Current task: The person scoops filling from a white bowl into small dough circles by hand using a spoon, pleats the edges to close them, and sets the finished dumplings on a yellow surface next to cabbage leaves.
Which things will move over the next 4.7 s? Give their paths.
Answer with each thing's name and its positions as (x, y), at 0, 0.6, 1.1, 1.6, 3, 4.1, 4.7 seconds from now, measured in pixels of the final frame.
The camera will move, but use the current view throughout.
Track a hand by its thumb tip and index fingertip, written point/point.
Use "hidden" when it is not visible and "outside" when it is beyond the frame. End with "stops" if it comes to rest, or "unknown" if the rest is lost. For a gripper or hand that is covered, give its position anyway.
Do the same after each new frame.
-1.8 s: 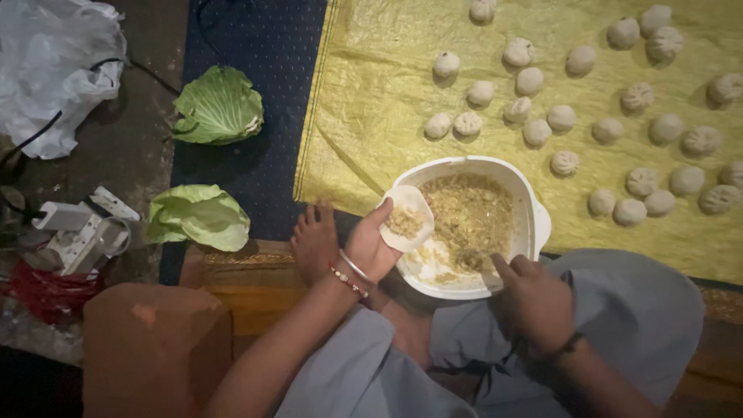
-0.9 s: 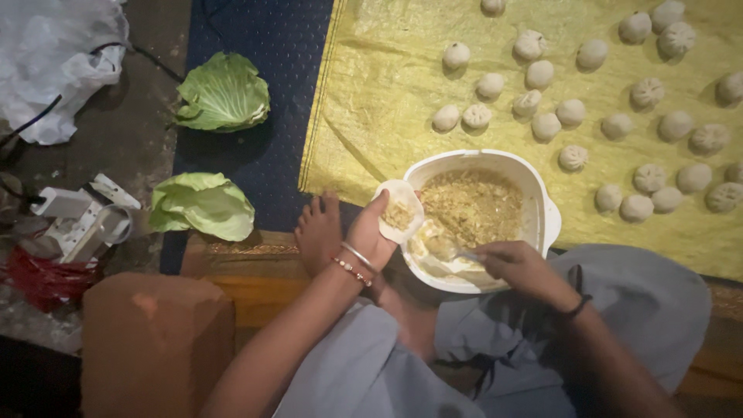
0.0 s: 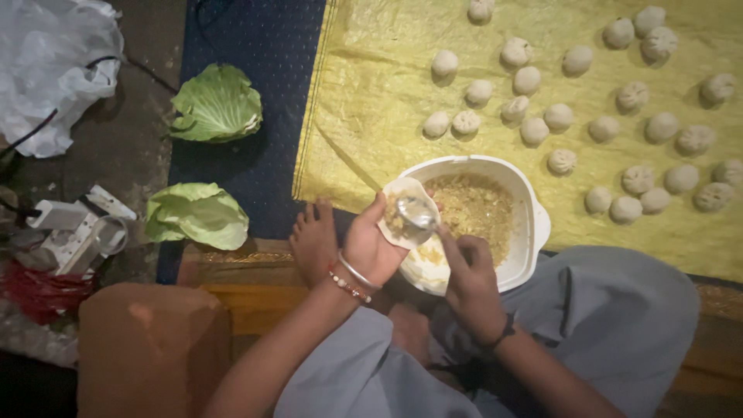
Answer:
metal spoon: (432, 224) (484, 219) (441, 232) (459, 271) hidden hidden hidden
filled dough wrapper (dumpling): (405, 214) (402, 222) (392, 225) (392, 224) (415, 242) (417, 252) (421, 243)
left hand: (379, 192)/(418, 187) (378, 196)/(410, 195) (385, 205)/(403, 201) (382, 206)/(402, 202) (406, 215)/(432, 217) (431, 240)/(437, 238) (430, 235)/(432, 228)
right hand: (456, 276)/(441, 228) (498, 269)/(496, 231) (468, 264)/(445, 232) (489, 281)/(472, 270) (461, 249)/(454, 227) (442, 249)/(438, 228) (445, 241)/(441, 224)

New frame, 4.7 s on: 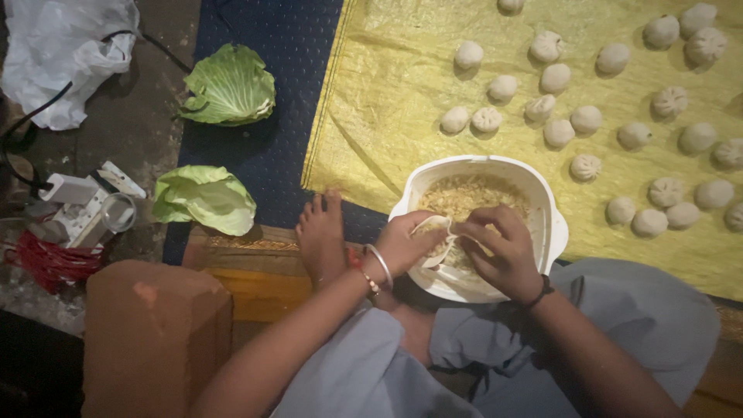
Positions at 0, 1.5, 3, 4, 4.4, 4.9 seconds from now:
filled dough wrapper (dumpling): (434, 242) (437, 238) (443, 237) (451, 240) stops
left hand: (444, 234)/(446, 227) (443, 236)/(449, 225) (447, 232)/(455, 220) (448, 231)/(457, 230) (446, 229)/(463, 229) (450, 224)/(466, 227)
right hand: (460, 243)/(457, 224) (463, 241)/(458, 229) (459, 242)/(461, 231) (456, 244)/(460, 235) (458, 255)/(475, 222) (455, 251)/(470, 243)

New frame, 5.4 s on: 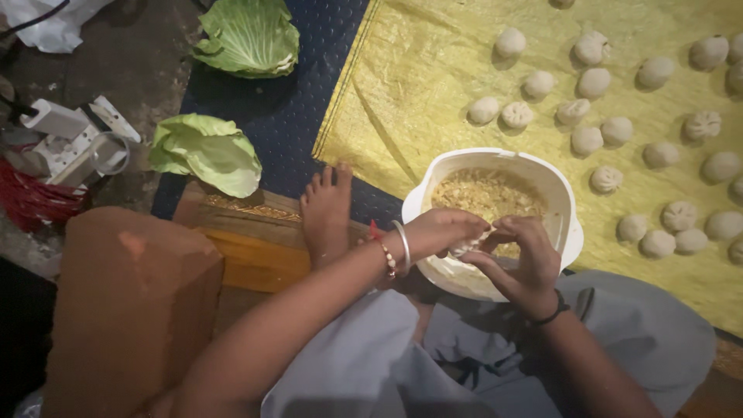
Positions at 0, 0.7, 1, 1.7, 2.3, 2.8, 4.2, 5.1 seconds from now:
filled dough wrapper (dumpling): (469, 242) (468, 245) (471, 236) (464, 244) (466, 245) (464, 248) (457, 247) (445, 226)
left hand: (482, 225)/(488, 232) (476, 227)/(491, 234) (470, 219)/(489, 222) (470, 222)/(483, 239) (472, 223)/(481, 235) (477, 233)/(490, 237) (470, 216)/(480, 244) (436, 180)/(465, 208)
right hand: (465, 256)/(501, 220) (464, 257)/(495, 231) (468, 247)/(496, 227) (490, 253)/(490, 239) (476, 251)/(486, 236) (478, 257)/(477, 242) (463, 250)/(501, 184) (516, 219)/(481, 199)

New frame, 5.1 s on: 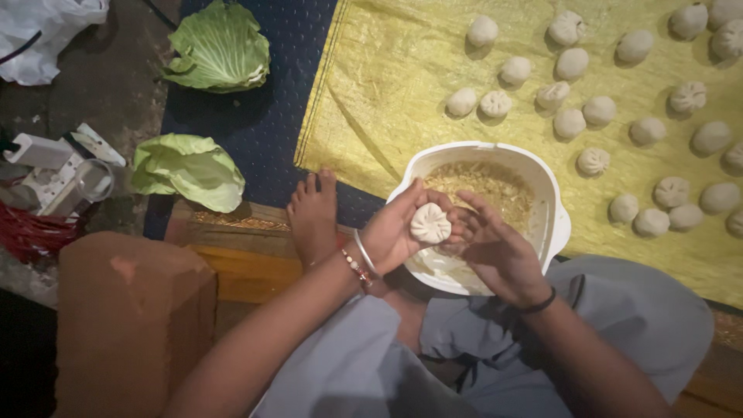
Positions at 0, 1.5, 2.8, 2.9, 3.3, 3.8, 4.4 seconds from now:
filled dough wrapper (dumpling): (431, 224) (613, 188) (537, 180) (522, 167) (434, 107) stops
left hand: (413, 180)/(444, 206) (391, 196)/(399, 193) (386, 189)/(398, 188) stops
right hand: (494, 213)/(460, 195) (617, 182)/(610, 152) (591, 164)/(543, 151) (610, 149)/(535, 140) (671, 161)/(566, 119) (653, 262)/(677, 240) (506, 271)/(502, 261)

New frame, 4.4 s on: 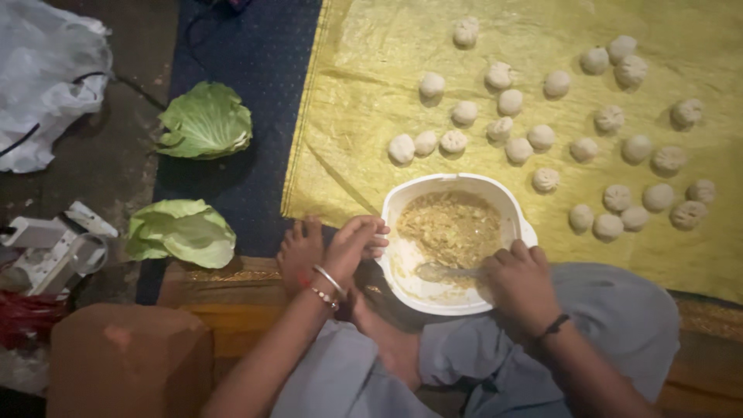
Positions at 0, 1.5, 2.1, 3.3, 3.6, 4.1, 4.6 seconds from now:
metal spoon: (455, 273) (432, 241) (450, 260) (428, 236) (441, 267) (437, 237) (478, 217)
left hand: (370, 224)/(379, 223) (391, 247)/(388, 252) (390, 248)/(389, 252) (390, 247)/(390, 253) (391, 247)/(390, 252) (390, 247)/(385, 256) (391, 248)/(383, 258)
right hand: (490, 284)/(484, 275) (449, 279)/(443, 251) (471, 305)/(465, 272) (451, 280)/(441, 248) (466, 321)/(453, 282) (460, 269)/(451, 244) (506, 233)/(490, 220)

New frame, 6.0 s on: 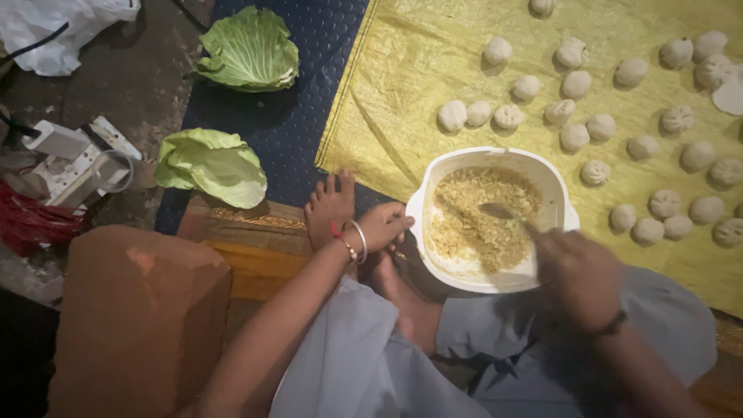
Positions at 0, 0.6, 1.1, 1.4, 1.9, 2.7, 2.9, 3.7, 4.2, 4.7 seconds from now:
metal spoon: (514, 217) (464, 225) (471, 228) (481, 241) (481, 253) (477, 236) (464, 242) (458, 212) (449, 207) (457, 213)
right hand: (544, 260)/(528, 230) (484, 270)/(472, 234) (476, 291)/(481, 245) (483, 289)/(486, 249) (482, 299)/(482, 277) (476, 280)/(477, 252) (468, 280)/(467, 249) (465, 246)/(464, 220) (460, 246)/(454, 215) (467, 256)/(463, 223)

